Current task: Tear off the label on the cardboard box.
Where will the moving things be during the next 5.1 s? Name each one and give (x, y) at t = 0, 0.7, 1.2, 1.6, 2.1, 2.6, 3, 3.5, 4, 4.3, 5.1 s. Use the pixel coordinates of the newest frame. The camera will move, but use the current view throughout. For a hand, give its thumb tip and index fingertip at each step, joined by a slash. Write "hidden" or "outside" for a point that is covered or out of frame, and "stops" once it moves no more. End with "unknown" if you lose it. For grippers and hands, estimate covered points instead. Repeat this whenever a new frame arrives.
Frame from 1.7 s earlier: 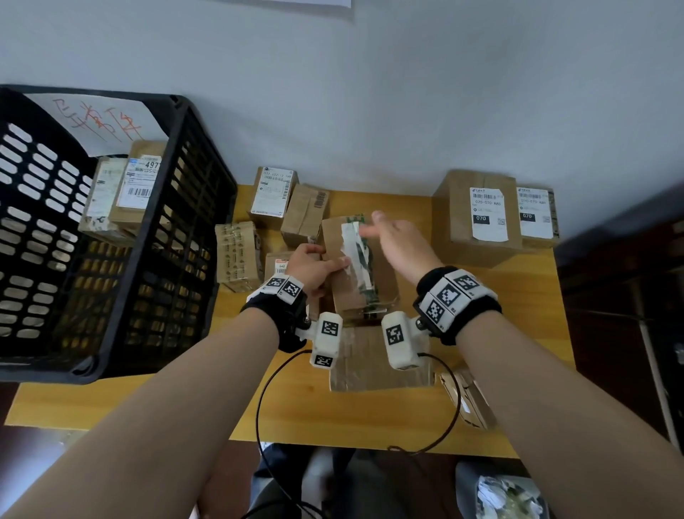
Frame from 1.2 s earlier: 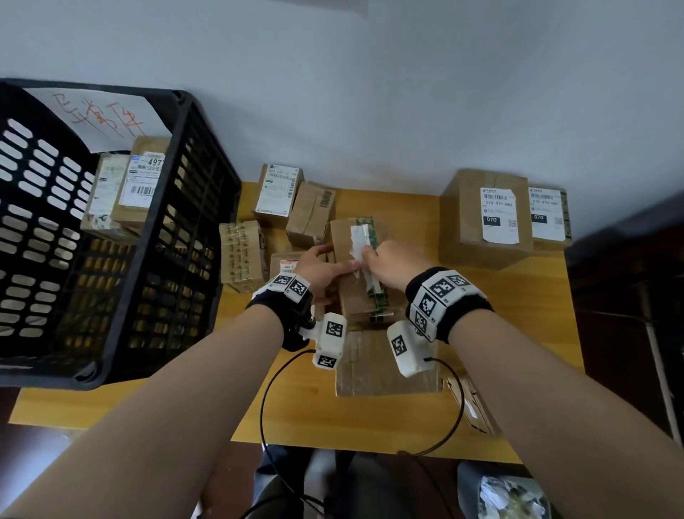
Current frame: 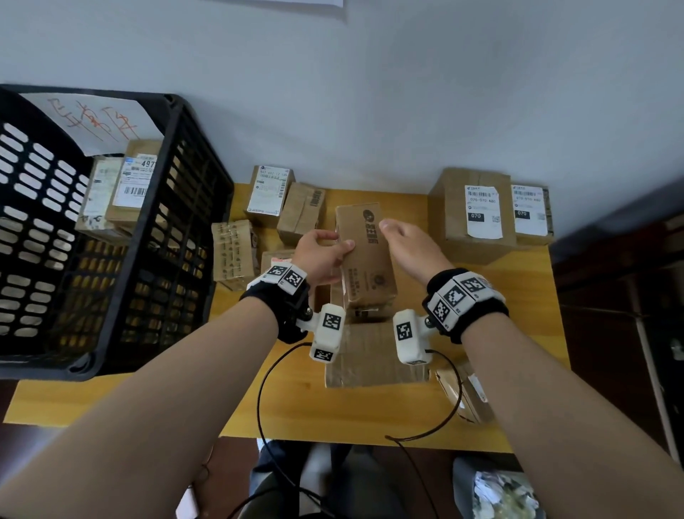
cardboard box with green-printed tape: (364, 257) (362, 255) (363, 258) (364, 244) (366, 242) (367, 236) (366, 236) (357, 227) (363, 242) (360, 244) (372, 248)
left hand: (352, 244)/(337, 239) (353, 245)/(340, 244) (351, 245)/(338, 236) (330, 200)/(342, 222) (362, 216)/(353, 227) (363, 214)/(353, 224) (361, 218)/(345, 220) (313, 195)/(331, 211) (349, 219)/(339, 225) (350, 220)/(339, 227) (351, 232)/(351, 219)
right hand: (385, 216)/(376, 229) (364, 233)/(374, 257) (393, 202)/(384, 213) (396, 193)/(386, 216) (373, 190)/(369, 226) (371, 201)/(383, 235) (392, 207)/(377, 224) (411, 196)/(389, 204) (393, 184)/(381, 210) (364, 210)/(381, 247) (396, 196)/(393, 215)

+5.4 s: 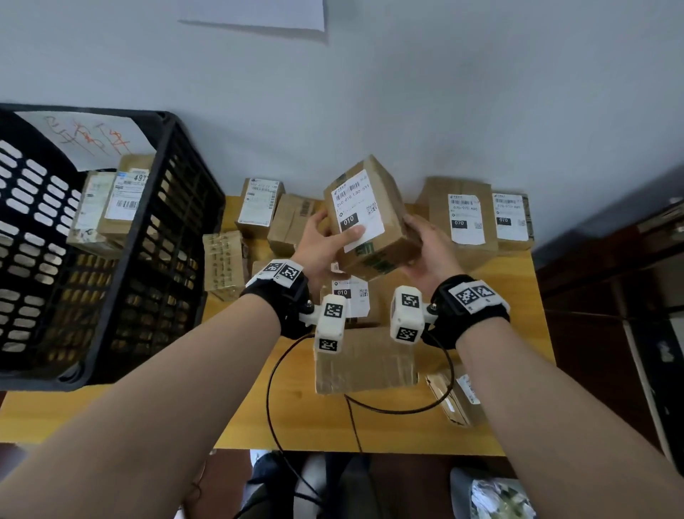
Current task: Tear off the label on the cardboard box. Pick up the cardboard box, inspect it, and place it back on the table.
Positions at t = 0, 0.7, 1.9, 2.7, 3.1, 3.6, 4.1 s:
cardboard box with green-printed tape: (371, 218) (416, 197) (401, 220) stops
Decathlon cardboard box with black tape: (353, 299) (353, 299) (350, 277) hidden hidden hidden hidden
left hand: (368, 231)/(331, 211) (397, 215)/(376, 200) (332, 250)/(330, 256) unknown
right hand: (400, 220)/(405, 218) (463, 229)/(459, 223) (367, 243)/(368, 260) unknown

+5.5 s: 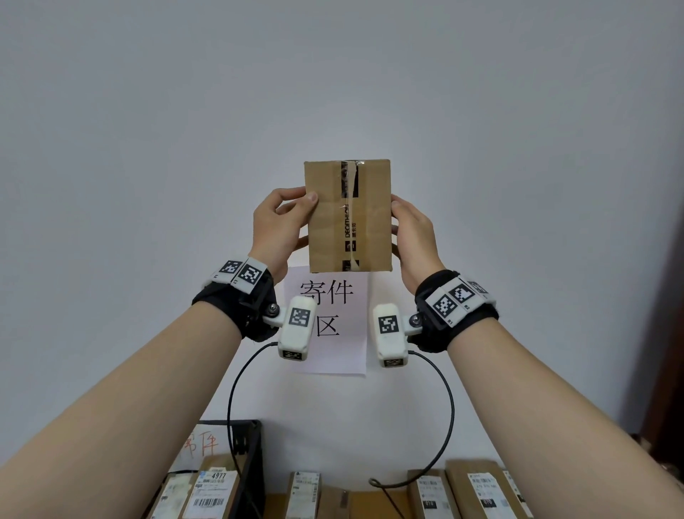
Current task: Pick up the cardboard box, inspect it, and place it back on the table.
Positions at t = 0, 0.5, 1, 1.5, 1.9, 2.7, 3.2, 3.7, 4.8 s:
Decathlon cardboard box with black tape: (348, 216) (347, 218) (347, 210) (352, 213) (349, 226) (343, 221) (343, 222) (341, 228) (340, 211)
left hand: (314, 195)/(308, 194) (312, 195)/(307, 195) (311, 192)/(316, 205) (315, 199)/(316, 204) (285, 200)/(309, 202) (304, 200)/(305, 208) (304, 199)/(304, 207) (304, 195)/(317, 208) (293, 218)/(302, 213)
right hand: (394, 207)/(380, 194) (391, 208)/(380, 201) (384, 205)/(391, 200) (385, 219)/(367, 207) (385, 221)/(369, 214) (372, 215)/(373, 209) (372, 214)/(373, 208) (376, 209)/(367, 209) (378, 240)/(367, 238)

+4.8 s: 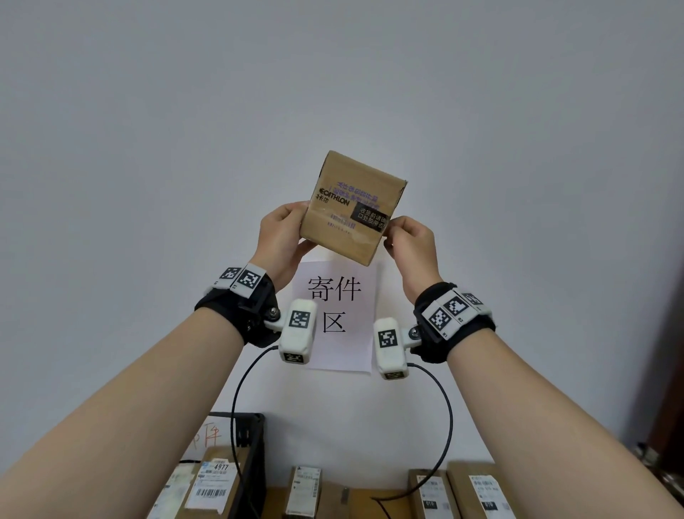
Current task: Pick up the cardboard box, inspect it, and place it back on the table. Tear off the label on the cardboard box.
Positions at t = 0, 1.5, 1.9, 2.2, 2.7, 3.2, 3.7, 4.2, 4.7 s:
Decathlon cardboard box with black tape: (354, 207) (382, 512) outside outside outside outside outside stops
left hand: (307, 212)/(315, 208) outside/(351, 509) outside outside outside outside outside outside outside
right hand: (391, 238)/(381, 235) (402, 514)/(403, 518) (391, 501)/outside outside outside outside (396, 512)/outside outside outside

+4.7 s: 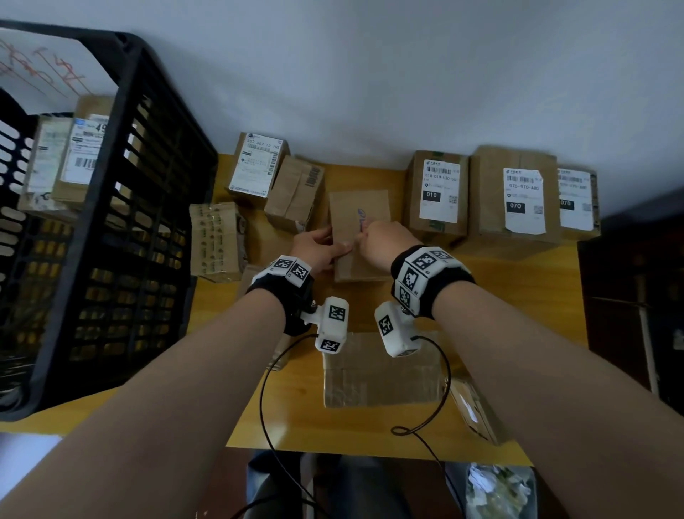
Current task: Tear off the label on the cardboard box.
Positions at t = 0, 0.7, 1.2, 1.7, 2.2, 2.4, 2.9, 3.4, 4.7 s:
Decathlon cardboard box with black tape: (360, 235) (358, 227) (361, 227) (361, 226) (362, 220) (363, 218) (356, 233) (355, 233) (370, 235)
left hand: (350, 244)/(337, 228) (344, 229)/(351, 214) (339, 244)/(323, 230) (341, 243)/(326, 231) (329, 228)/(334, 217) (328, 234)/(325, 216) (347, 244)/(322, 236) (348, 242)/(324, 238) (354, 236)/(341, 230)
right hand: (360, 233)/(363, 234) (396, 221)/(394, 228) (358, 225)/(361, 235) (357, 226)/(361, 237) (388, 211)/(380, 216) (391, 214)/(383, 220) (390, 211)/(379, 239) (350, 232)/(354, 244) (388, 213)/(402, 220)

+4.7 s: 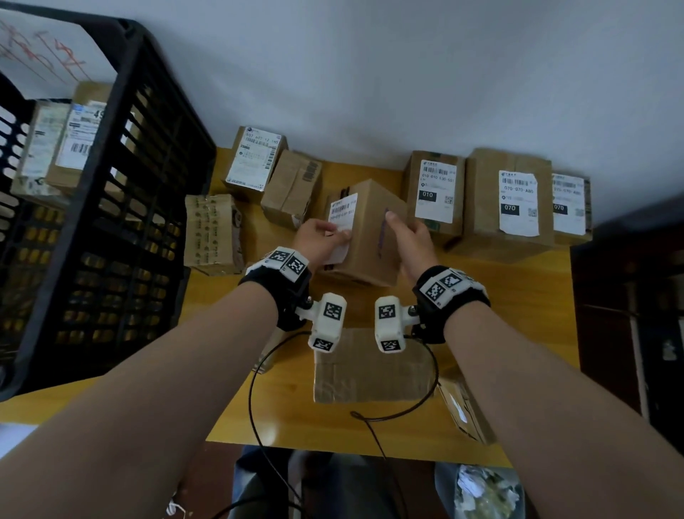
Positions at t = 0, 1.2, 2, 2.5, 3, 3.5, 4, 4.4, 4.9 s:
Decathlon cardboard box with black tape: (366, 231) (359, 211) (358, 192) (349, 201) (353, 190) (353, 190) (350, 194) (355, 152) (350, 166)
left hand: (349, 231)/(336, 225) (347, 209)/(327, 211) (317, 181)/(324, 192) (326, 194)/(319, 203) (341, 194)/(324, 194) (342, 196)/(326, 196) (312, 166)/(328, 181) (326, 169)/(321, 162) (305, 179)/(305, 157)
right hand: (383, 208)/(397, 217) (355, 205)/(354, 199) (405, 177)/(388, 198) (396, 228)/(379, 211) (354, 204)/(350, 192) (367, 185)/(354, 191) (406, 152)/(380, 190) (398, 189)/(398, 187) (393, 215)/(392, 181)

